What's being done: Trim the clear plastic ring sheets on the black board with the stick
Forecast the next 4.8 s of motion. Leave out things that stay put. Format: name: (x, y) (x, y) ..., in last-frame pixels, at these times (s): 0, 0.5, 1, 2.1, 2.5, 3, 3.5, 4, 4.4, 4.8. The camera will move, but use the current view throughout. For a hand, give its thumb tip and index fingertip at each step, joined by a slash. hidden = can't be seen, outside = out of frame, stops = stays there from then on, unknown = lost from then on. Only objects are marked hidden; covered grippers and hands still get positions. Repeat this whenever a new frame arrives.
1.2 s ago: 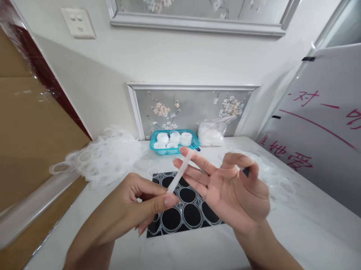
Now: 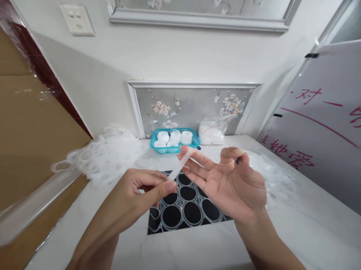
white stick with dark tip: (237, 160) (245, 169) (233, 160) (231, 158) (222, 161) (207, 150) (221, 138) (230, 134) (224, 136) (225, 136)
stack of white plastic rings: (180, 165) (179, 168) (180, 172) (185, 166) (181, 171) (176, 170) (160, 143) (172, 140) stops
left hand: (176, 182)/(163, 207) (172, 190)/(164, 213) (176, 193)/(163, 218) (179, 194)/(183, 193) (177, 173)/(172, 187) (187, 181)/(181, 164) (166, 148)/(160, 143) (173, 143)/(174, 133) (172, 143)/(176, 134) (170, 138)/(173, 130)
right hand: (247, 149)/(236, 160) (261, 157)/(249, 166) (240, 160)/(234, 170) (232, 148)/(218, 158) (211, 177)/(212, 182) (191, 166)/(189, 166) (200, 151)/(198, 152) (208, 143)/(206, 145) (204, 145)/(201, 148) (205, 146)/(203, 149)

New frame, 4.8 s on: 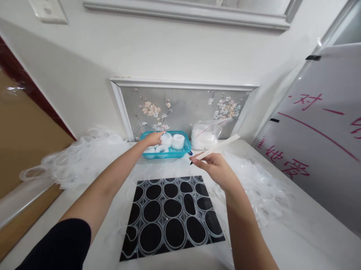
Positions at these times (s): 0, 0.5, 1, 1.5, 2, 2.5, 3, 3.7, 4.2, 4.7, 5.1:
white stick with dark tip: (214, 149) (213, 149) (213, 148) (214, 148) (218, 146) (215, 147) (201, 162) (185, 184) (175, 206) stops
left hand: (160, 143)/(164, 134) (161, 144)/(165, 134) (161, 150)/(165, 139) (162, 147)/(171, 141) (163, 146)/(174, 140) (163, 147)/(172, 139) (161, 151)/(164, 140) (163, 148)/(164, 142) (162, 149)/(161, 144) (165, 150)/(163, 146) (165, 150)/(163, 146)
right hand: (191, 159)/(189, 162) (189, 160)/(188, 164) (190, 159)/(188, 164) (191, 158)/(189, 161) (194, 156)/(193, 159) (193, 158)/(192, 162) (193, 173)/(188, 175) (179, 176)/(173, 179) (163, 151)/(166, 146) (164, 152)/(166, 148) (163, 152)/(165, 149)

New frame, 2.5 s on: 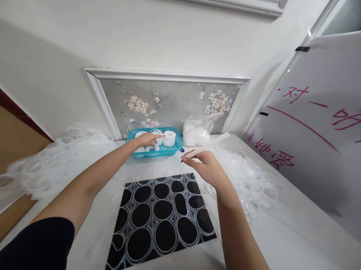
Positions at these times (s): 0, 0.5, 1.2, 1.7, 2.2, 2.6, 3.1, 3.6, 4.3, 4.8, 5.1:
white stick with dark tip: (206, 146) (192, 162) (177, 184) (166, 208) stops
stack of white plastic rings: (154, 146) (154, 146) (155, 147) (153, 145) (154, 148) (154, 148) (152, 146) (151, 145) (152, 146) (154, 149) (149, 151)
left hand: (153, 146)/(163, 138) (151, 150)/(154, 138) (154, 147)/(154, 140) (152, 148)/(151, 143) (155, 149)/(154, 145) (155, 150)/(154, 145) (153, 150)/(151, 145) (151, 152)/(151, 144) (148, 151)/(145, 150) (149, 151)/(150, 150) (140, 147)/(145, 144)
right hand: (183, 158)/(182, 163) (183, 174)/(178, 177) (170, 177)/(164, 180) (153, 150)/(157, 145) (155, 152)/(157, 147) (153, 152)/(155, 148) (155, 153)/(154, 150) (153, 147)/(152, 146) (158, 152)/(160, 147) (156, 150)/(161, 146) (153, 169)/(162, 172)

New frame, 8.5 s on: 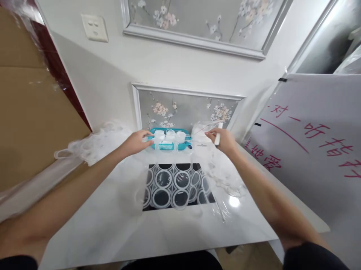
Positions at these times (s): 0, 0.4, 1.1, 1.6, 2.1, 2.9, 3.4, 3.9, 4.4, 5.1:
white stick with dark tip: (218, 135) (198, 169) (200, 184) (165, 168) (163, 169) (165, 174) (164, 180) (181, 176) (180, 179) (192, 177)
clear plastic ring sheet: (176, 174) (174, 185) (174, 185) (177, 183) stops
left hand: (158, 142)/(154, 137) (152, 176)/(153, 173) (144, 188)/(150, 188) (144, 197)/(148, 202) (145, 198)/(155, 196) (147, 202)/(159, 199) (142, 204)/(159, 200) (153, 200)/(164, 194) (150, 201)/(163, 195) (171, 195)/(180, 192)
right hand: (205, 133)/(207, 135) (188, 158)/(186, 161) (192, 183)/(192, 172) (163, 167)/(169, 150) (155, 173)/(154, 164) (155, 181)/(155, 183) (162, 169)/(159, 171) (168, 181)/(167, 185) (168, 184)/(166, 187) (182, 182)/(181, 184)

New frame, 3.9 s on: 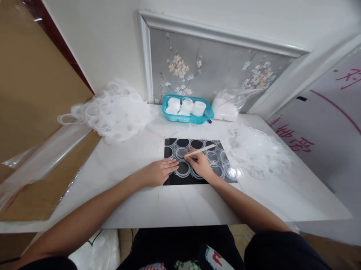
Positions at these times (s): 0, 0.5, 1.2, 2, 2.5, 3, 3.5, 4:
white stick with dark tip: (200, 151) (197, 154) (211, 154) (218, 136) (223, 156) (223, 156) (245, 156) (236, 156)
left hand: (169, 173)/(180, 168) (166, 174)/(179, 169) (188, 170)/(197, 167) (187, 169)/(196, 168) (204, 174)/(209, 167) (202, 175)/(208, 167) (215, 168)/(219, 164) (218, 171)/(222, 165)
right hand: (185, 156)/(183, 159) (185, 159)/(181, 161) (200, 158)/(198, 160) (214, 141)/(208, 141) (214, 157)/(211, 160) (213, 158)/(210, 160) (231, 153)/(226, 155) (228, 156)/(224, 156)

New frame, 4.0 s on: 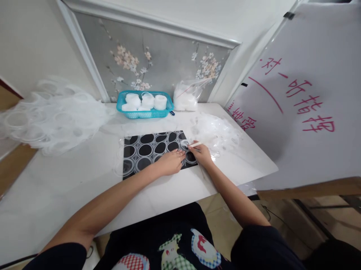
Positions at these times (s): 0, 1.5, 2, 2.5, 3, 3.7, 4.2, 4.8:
white stick with dark tip: (195, 145) (201, 157) (204, 161) (193, 159) (197, 162) (192, 148) (178, 163) (171, 147)
left hand: (181, 162)/(186, 156) (187, 175)/(191, 169) (188, 174)/(191, 169) (172, 180)/(177, 174) (174, 182)/(178, 174) (169, 188)/(174, 178) (165, 194)/(166, 179) (163, 200)/(164, 182)
right hand: (189, 147)/(186, 147) (193, 160)/(191, 162) (194, 162)/(189, 164) (184, 159)/(181, 163) (181, 164)/(178, 167) (181, 148)/(177, 153) (165, 170)/(162, 172) (157, 153)/(157, 157)

